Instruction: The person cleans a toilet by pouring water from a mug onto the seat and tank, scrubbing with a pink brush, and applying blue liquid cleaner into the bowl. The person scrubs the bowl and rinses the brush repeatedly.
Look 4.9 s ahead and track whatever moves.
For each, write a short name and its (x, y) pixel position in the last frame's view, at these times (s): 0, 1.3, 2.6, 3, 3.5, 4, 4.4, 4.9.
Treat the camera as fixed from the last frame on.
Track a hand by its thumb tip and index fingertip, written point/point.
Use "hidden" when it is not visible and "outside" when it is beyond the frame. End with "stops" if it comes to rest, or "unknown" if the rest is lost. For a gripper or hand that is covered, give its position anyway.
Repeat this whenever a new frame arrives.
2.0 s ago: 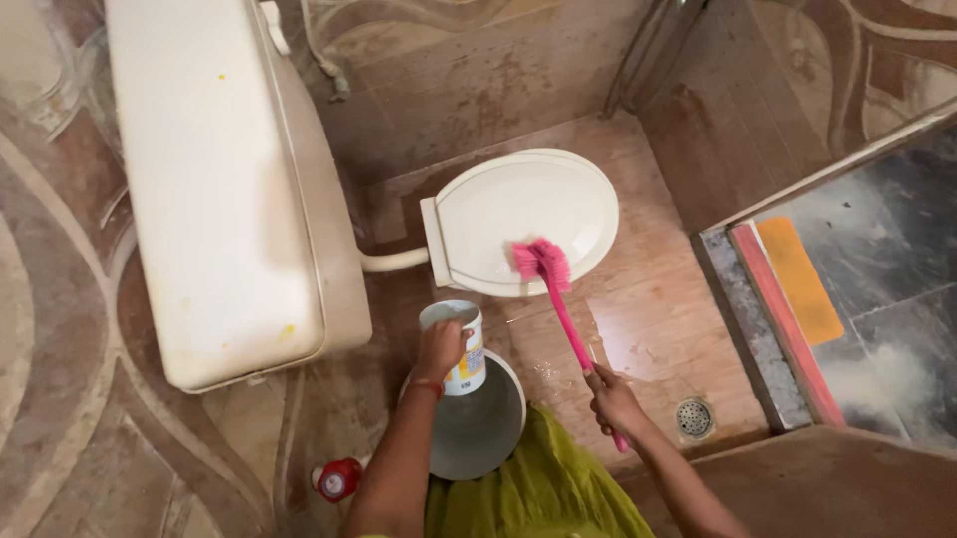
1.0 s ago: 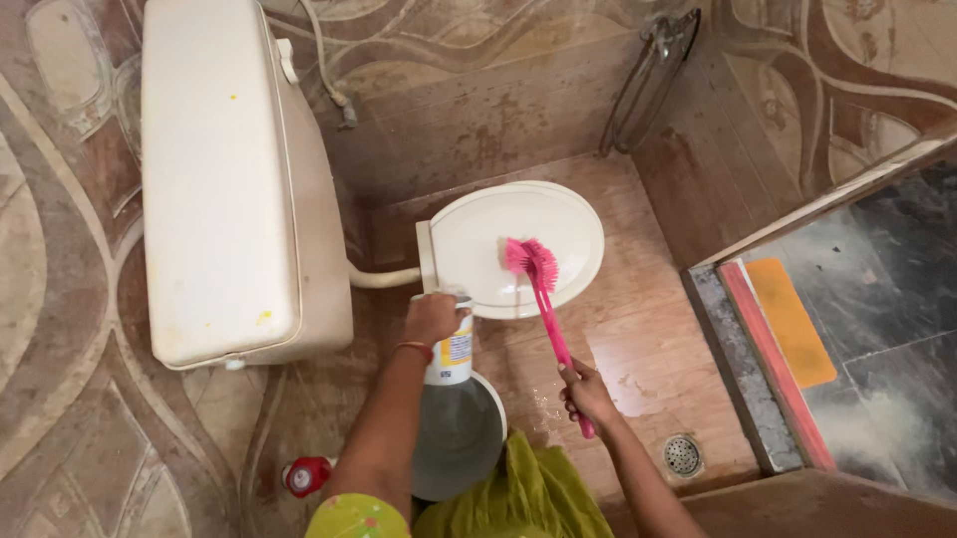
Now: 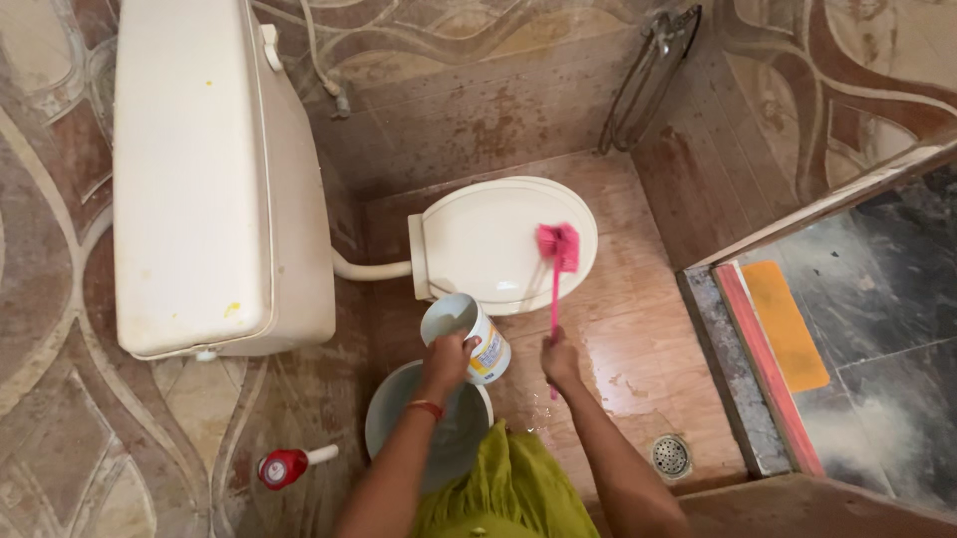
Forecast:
pink toilet brush: (555, 299) (542, 223) (499, 224) (552, 222) (449, 304) (438, 275) (437, 257) (440, 305)
pale blue plastic mug with yellow label: (467, 338) (447, 328) (435, 331) (420, 338) (400, 360) (392, 368) stops
left hand: (479, 339)/(470, 340) (461, 333)/(457, 337) (449, 335)/(446, 345) (435, 340)/(434, 350) (416, 360)/(415, 367) (408, 371)/(411, 379) stops
right hand: (546, 339)/(551, 334) (550, 252)/(551, 248) (526, 246)/(529, 241) (560, 248)/(566, 246) (473, 330)/(485, 341) (460, 317)/(467, 299) (455, 297)/(463, 277) (467, 351)/(467, 325)

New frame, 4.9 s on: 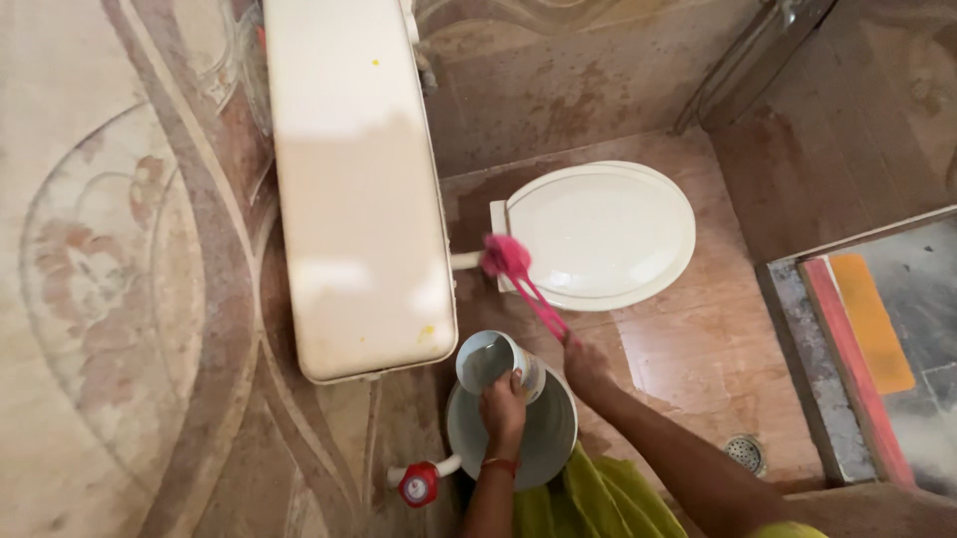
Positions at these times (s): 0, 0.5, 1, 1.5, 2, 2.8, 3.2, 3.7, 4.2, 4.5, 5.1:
pink toilet brush: (538, 302) (499, 307) (494, 318) (507, 319) (493, 318) (609, 265) (710, 179) (903, 231) outside (934, 341) (755, 9)
pale blue plastic mug with yellow label: (499, 368) (485, 373) (482, 371) (479, 376) (468, 379) (508, 370) (611, 413) (772, 405) outside outside (695, 304)
left hand: (518, 372)/(517, 380) (504, 375)/(504, 379) (501, 373)/(499, 381) (495, 377)/(493, 386) (486, 380)/(484, 387) (520, 364)/(518, 363) (643, 398)/(615, 390) (814, 320)/(714, 257) unknown
right hand: (569, 352)/(569, 325) (512, 350)/(511, 343) (514, 365)/(509, 365) (516, 362)/(514, 362) (502, 358)/(498, 345) (637, 363)/(630, 317) (768, 309)/(753, 268) outside outside outside (865, 37)/outside

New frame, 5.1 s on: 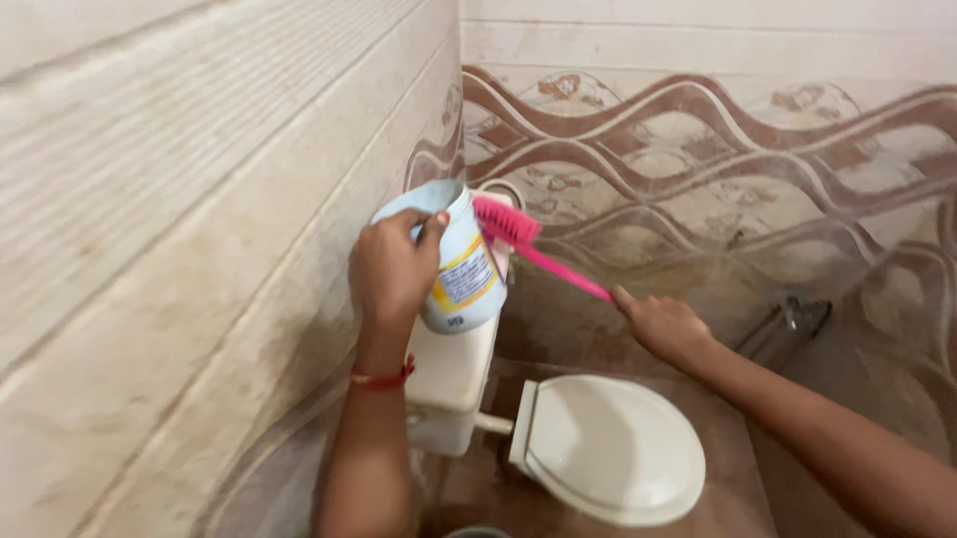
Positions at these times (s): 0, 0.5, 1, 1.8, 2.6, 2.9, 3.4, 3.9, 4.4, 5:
pink toilet brush: (595, 288) (585, 242) (563, 217) (500, 227) (545, 252) (552, 252) (552, 296) (506, 385) (523, 353) (509, 391)
pale blue plastic mug with yellow label: (446, 257) (471, 272) (496, 312) (531, 382) (577, 323) (567, 325) (573, 375) (565, 440) (558, 473) (563, 486)
left hand: (442, 216)/(431, 226) (464, 252)/(449, 259) (491, 291)/(475, 302) (520, 359)/(503, 373) (562, 302)/(556, 322) (553, 312)/(548, 333) (559, 359)/(554, 379) (548, 425)/(542, 445) (542, 459)/(539, 477) (550, 467)/(549, 483)
right hand: (642, 317)/(621, 291) (629, 261)/(611, 243) (595, 224)/(577, 214) (530, 230)/(516, 223) (572, 266)/(562, 260) (579, 276)/(568, 270) (578, 331)/(563, 297) (561, 399)/(530, 382) (549, 385)/(533, 360) (555, 397)/(528, 384)

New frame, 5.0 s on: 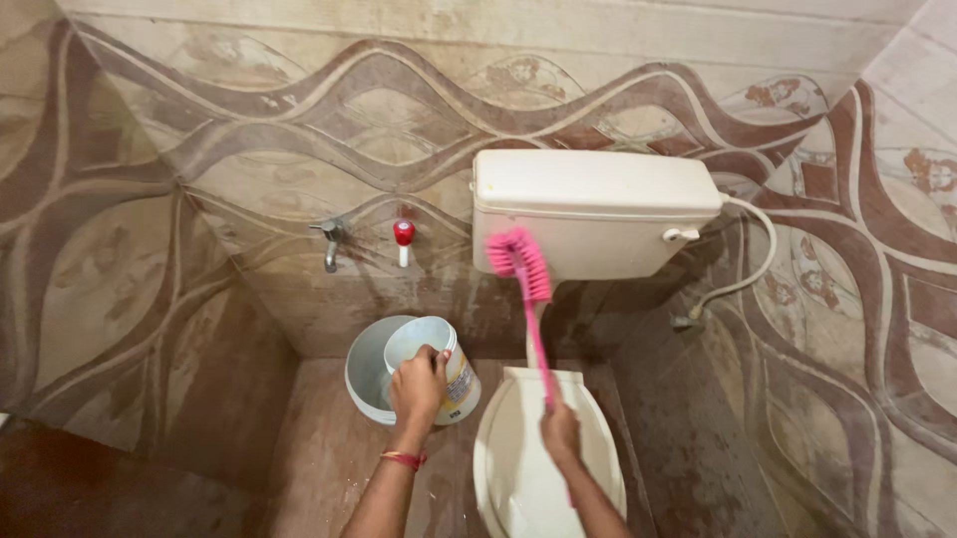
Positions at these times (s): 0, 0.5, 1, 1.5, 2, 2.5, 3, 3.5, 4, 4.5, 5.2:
pink toilet brush: (540, 356) (579, 369) (585, 368) (584, 363) (614, 366) (518, 369) (607, 347) (567, 354) (472, 361) (507, 347) (586, 343)
pale blue plastic mug with yellow label: (435, 369) (480, 369) (475, 367) (477, 375) (475, 380) (450, 379) (449, 384) (417, 393) (413, 394) (416, 398) (481, 380)
left hand: (445, 352)/(437, 359) (489, 351)/(479, 359) (483, 352)/(474, 360) (485, 361)/(476, 369) (483, 363)/(473, 372) (455, 370)/(446, 378) (452, 373)/(444, 383) (423, 388)/(415, 397) (425, 389)/(416, 399) (424, 388)/(417, 398) (488, 370)/(476, 376)
right hand: (549, 406)/(555, 376) (552, 399)/(579, 382) (572, 373)/(573, 377) (580, 354)/(575, 372) (616, 353)/(602, 375) (537, 346)/(514, 367) (629, 330)/(600, 345) (598, 332)/(569, 346) (488, 320)/(465, 339) (514, 308)/(507, 331) (618, 302)/(591, 320)

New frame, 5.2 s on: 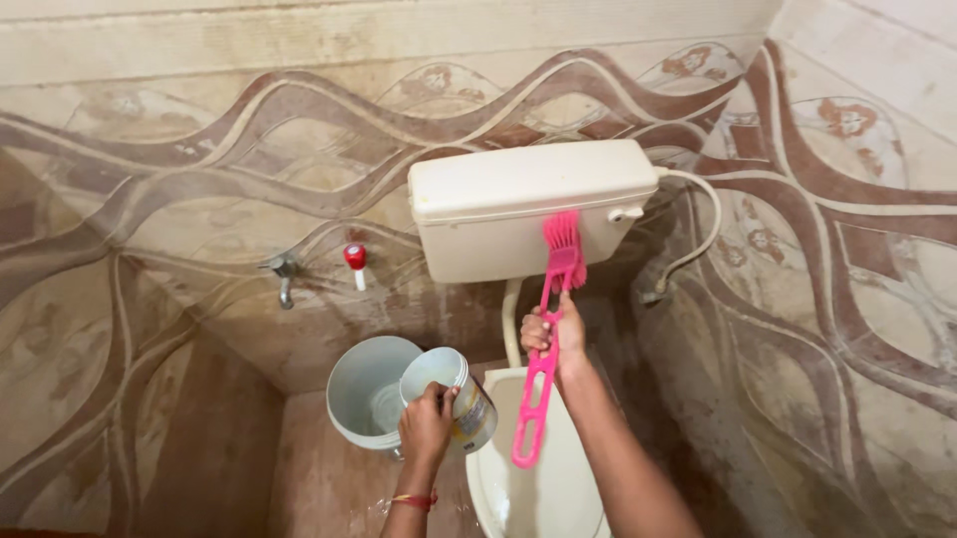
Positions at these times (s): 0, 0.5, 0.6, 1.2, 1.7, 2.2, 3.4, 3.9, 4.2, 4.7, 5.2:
pink toilet brush: (549, 336) (589, 328) (613, 310) (616, 322) (595, 345) (578, 355) (571, 327) (503, 363) (568, 341) (575, 346) (597, 362)
pale blue plastic mug with yellow label: (450, 399) (472, 400) (474, 401) (496, 381) (502, 376) (506, 379) (466, 393) (451, 402) (415, 387) (488, 271) (561, 246)
left hand: (455, 388)/(445, 396) (479, 388)/(468, 394) (480, 388)/(470, 396) (506, 371)/(494, 379) (511, 367)/(499, 376) (512, 372)/(502, 381) (472, 392)/(464, 399) (455, 397)/(449, 405) (427, 348)/(414, 352) (504, 248)/(488, 249) (557, 191)/(545, 203)
right hand: (572, 289)/(549, 313) (608, 290)/(583, 311) (637, 278)/(609, 297) (639, 288)/(613, 310) (613, 310)/(591, 333) (596, 317)/(578, 338) (591, 290)/(568, 311) (508, 310)/(494, 343) (582, 293)/(561, 319) (580, 300)/(564, 327) (602, 324)/(586, 352)

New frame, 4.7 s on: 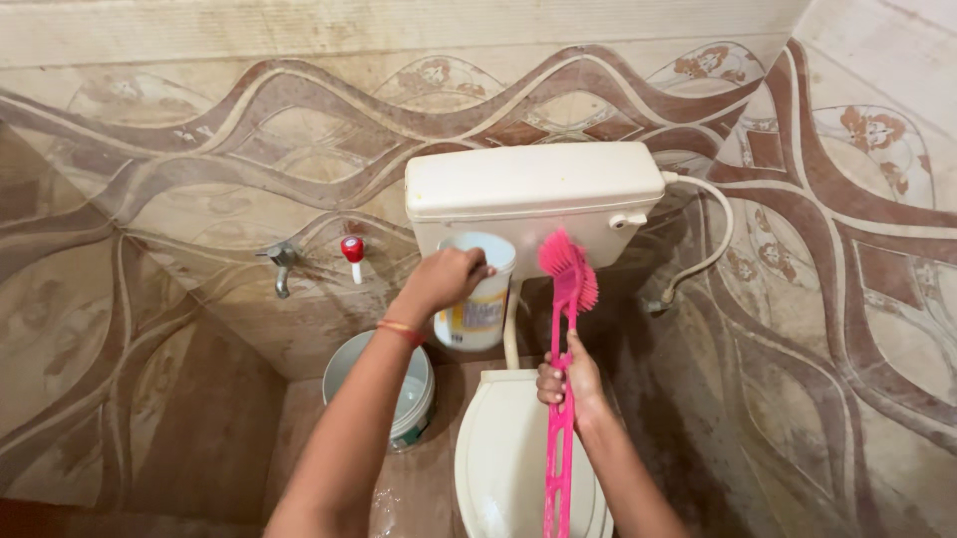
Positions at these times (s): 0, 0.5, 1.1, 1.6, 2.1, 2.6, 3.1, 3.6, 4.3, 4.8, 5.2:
pink toilet brush: (562, 381) (586, 400) (593, 390) (589, 380) (587, 393) (562, 480) (552, 407) (536, 386) (525, 346) (533, 344) (522, 346)
pale blue plastic mug with yellow label: (473, 294) (555, 272) (462, 331) (466, 239) (391, 413) (478, 451) (447, 389) (444, 436) (417, 476) (411, 474) (414, 467)
left hand: (491, 272)/(476, 271) (554, 213)/(542, 224) (492, 280)/(476, 282) (467, 195)/(455, 207) (403, 385)/(393, 393) (486, 397)/(480, 403) (470, 406)/(456, 392) (459, 456)/(450, 452) (435, 490)/(426, 493) (428, 490)/(421, 496) (436, 486)/(427, 491)
right hand: (573, 331)/(553, 359) (595, 358)/(574, 388) (595, 363)/(573, 384) (582, 360)/(571, 367) (581, 396)/(572, 399) (552, 481)/(548, 485) (550, 412)/(543, 405) (537, 412)/(535, 406) (529, 357)/(529, 364) (539, 350)/(535, 352) (528, 354)/(530, 358)

